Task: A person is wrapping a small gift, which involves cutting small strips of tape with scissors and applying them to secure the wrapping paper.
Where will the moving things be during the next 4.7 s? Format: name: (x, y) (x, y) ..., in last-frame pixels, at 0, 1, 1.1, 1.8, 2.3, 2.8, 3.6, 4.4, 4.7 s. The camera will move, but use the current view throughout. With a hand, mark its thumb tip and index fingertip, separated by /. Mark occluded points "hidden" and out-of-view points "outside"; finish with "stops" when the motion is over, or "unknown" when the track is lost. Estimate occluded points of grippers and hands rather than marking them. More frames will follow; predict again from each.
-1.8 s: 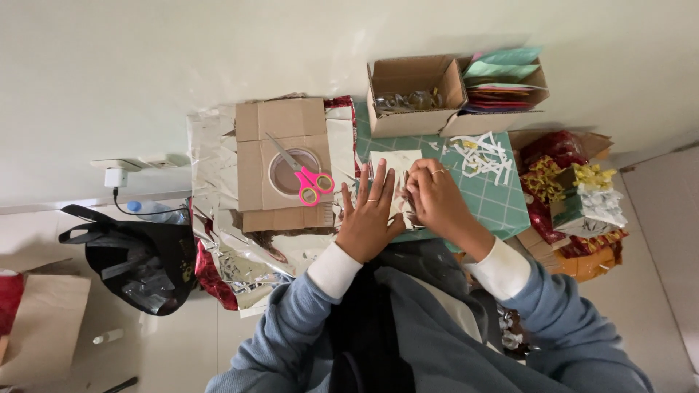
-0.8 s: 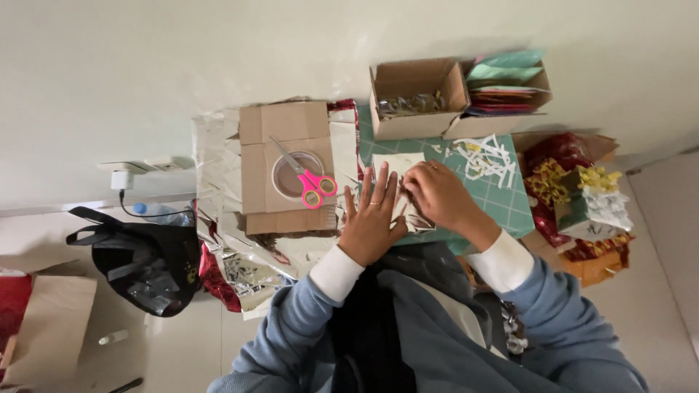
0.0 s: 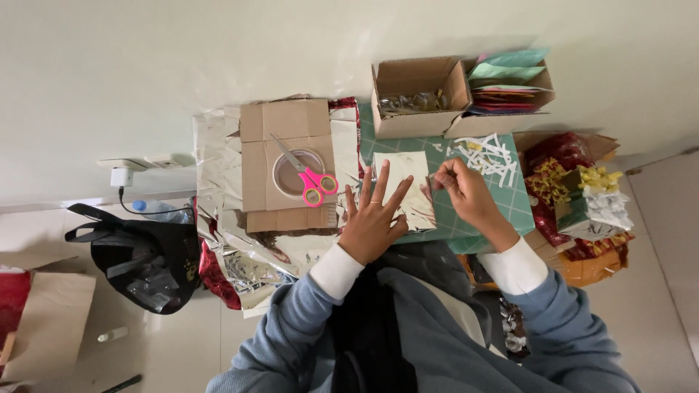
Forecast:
foil-wrapped gift box: (404, 191) (415, 192) (420, 194) (415, 194) (426, 201) stops
left hand: (400, 221)/(410, 178) (429, 222)/(392, 170) (445, 234)/(411, 175) (434, 237)/(383, 173) (416, 208)/(376, 165) (392, 174)/(393, 152) (311, 213)/(268, 166) (417, 133)/(399, 90) (405, 143)/(399, 87)
right hand: (436, 175)/(439, 179) (454, 168)/(447, 186) (460, 170)/(453, 180) (451, 177)/(442, 188) (474, 176)/(465, 174) (458, 156)/(460, 148) (329, 205)/(321, 187) (431, 119)/(429, 99) (430, 112)/(426, 100)

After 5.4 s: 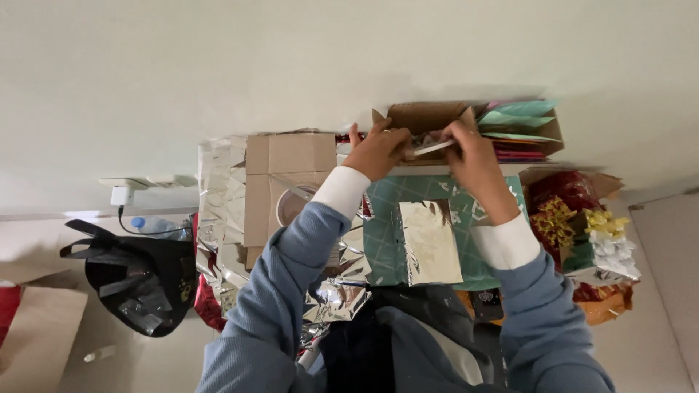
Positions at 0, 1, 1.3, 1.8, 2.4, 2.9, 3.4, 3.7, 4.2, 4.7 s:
thin white tape roll: (433, 146) (426, 231) (420, 243) (426, 257) (438, 254) (430, 256) (427, 254) (427, 257) (419, 259) (417, 253)
left hand: (406, 154)/(405, 149) (389, 220)/(405, 222) (391, 227)/(409, 231) (416, 244)/(426, 263) (430, 254)/(434, 262) (417, 250)/(429, 256) (415, 250)/(430, 249) (419, 251)/(430, 250) (416, 255)/(427, 250) (414, 255)/(425, 258)
right hand: (442, 149)/(439, 142) (445, 242)/(446, 225) (443, 244)/(441, 232) (436, 245)/(427, 236) (443, 243)/(436, 241) (441, 249)/(437, 240) (436, 252)/(440, 237) (432, 251)/(451, 228) (426, 258)/(447, 240) (427, 258)/(450, 276)

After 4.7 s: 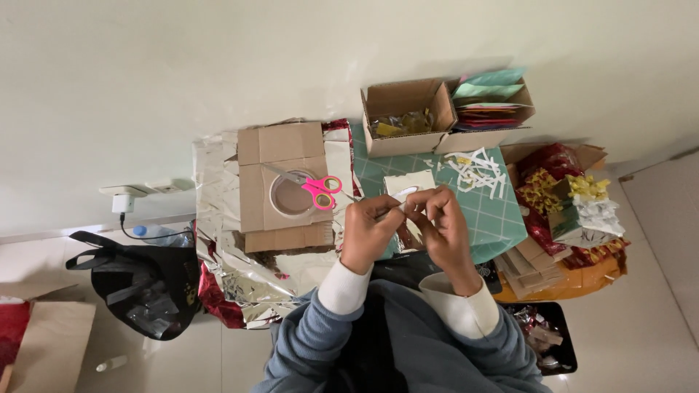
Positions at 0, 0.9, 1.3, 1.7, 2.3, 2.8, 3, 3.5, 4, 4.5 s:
foil-wrapped gift box: (412, 212) (421, 203) (434, 205) (436, 206) (437, 211) stops
thin white tape roll: (398, 204) (364, 177) (376, 197) (371, 200) stops
small white tape strip: (407, 192) (418, 203) (436, 207) (419, 202) (410, 204) (411, 205) (412, 206) (412, 206) (409, 201) (411, 196)
left hand: (398, 213)/(408, 214) (389, 192)/(386, 184) (392, 204)/(388, 199) (407, 210)/(411, 181) (408, 212)/(408, 185) stops
right hand: (409, 210)/(430, 222) (402, 229)/(428, 200) (429, 242)/(451, 204) (423, 213)/(440, 185) (413, 196)/(427, 182) (415, 194)/(430, 182) (413, 195)/(429, 183) (410, 197)/(425, 183) (406, 203)/(423, 184) (408, 201)/(432, 170)

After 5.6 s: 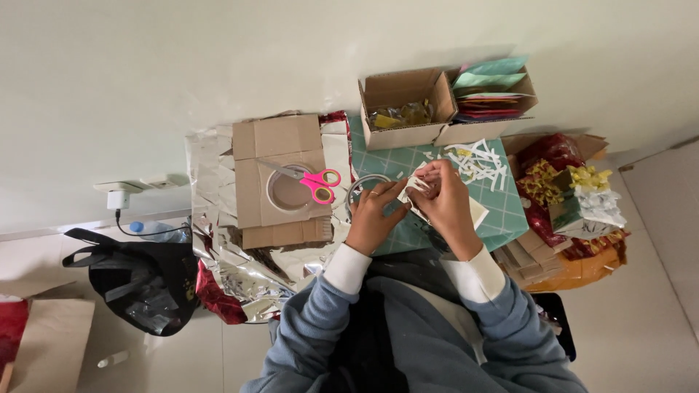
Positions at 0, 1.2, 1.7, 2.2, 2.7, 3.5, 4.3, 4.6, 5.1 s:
small white tape strip: (417, 182) (418, 182) (414, 180) (403, 194) stops
right hand: (407, 192)/(424, 173) (404, 196)/(420, 176) (411, 183)/(415, 177) (403, 190)/(406, 186) (400, 193)/(405, 189) (404, 190)/(408, 188) (405, 188)/(408, 187) (410, 190)/(406, 191) (411, 186)/(399, 190)

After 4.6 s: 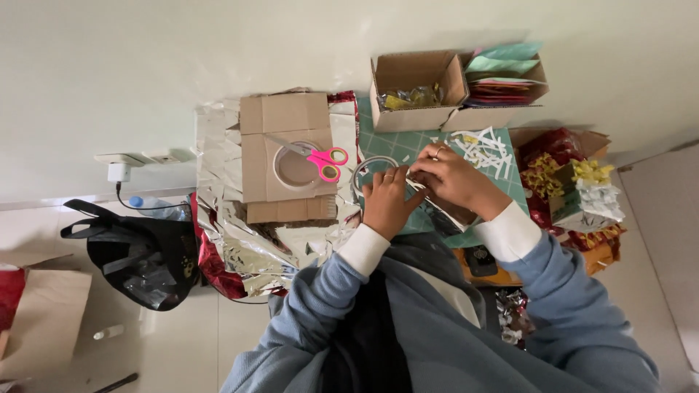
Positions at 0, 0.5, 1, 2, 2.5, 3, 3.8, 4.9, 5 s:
right hand: (419, 173)/(415, 175) (420, 170)/(408, 173) (422, 172)/(413, 177) (423, 175)/(414, 178) (418, 172)/(411, 175) (413, 178)/(414, 173) (415, 172)/(419, 168) (456, 162)/(455, 152) (454, 163)/(454, 152)

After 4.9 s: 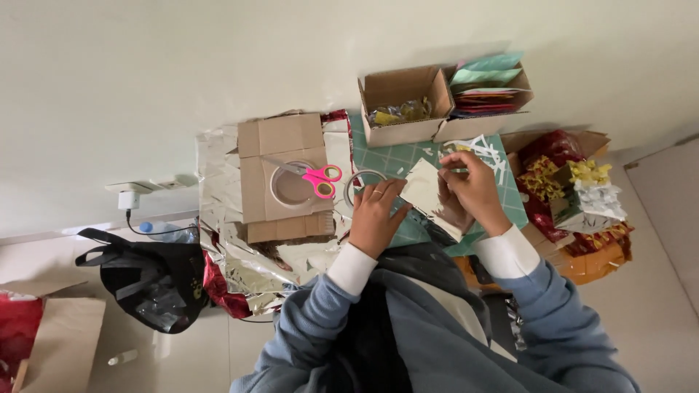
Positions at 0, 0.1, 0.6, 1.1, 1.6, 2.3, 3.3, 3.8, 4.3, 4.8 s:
silver ribbon piece: hidden hidden hidden hidden hidden (405, 88) (395, 177) (404, 188) (403, 189) (407, 184)
left hand: (409, 206)/(404, 183) (408, 206)/(408, 184) (389, 158)/(395, 136) (387, 120)/(392, 118) (385, 124)/(390, 130) (403, 97)/(406, 75) (380, 160)/(383, 158) (386, 188)/(379, 187) (388, 184)/(382, 186) (414, 193)/(396, 178)
right hand: (445, 171)/(443, 161) (443, 172)/(442, 162) (450, 137)/(449, 130) (418, 108)/(412, 99) (407, 113)/(408, 108) (407, 93)/(405, 97) (406, 192)/(408, 186) (430, 186)/(425, 195) (424, 185)/(415, 184) (415, 186)/(416, 183)

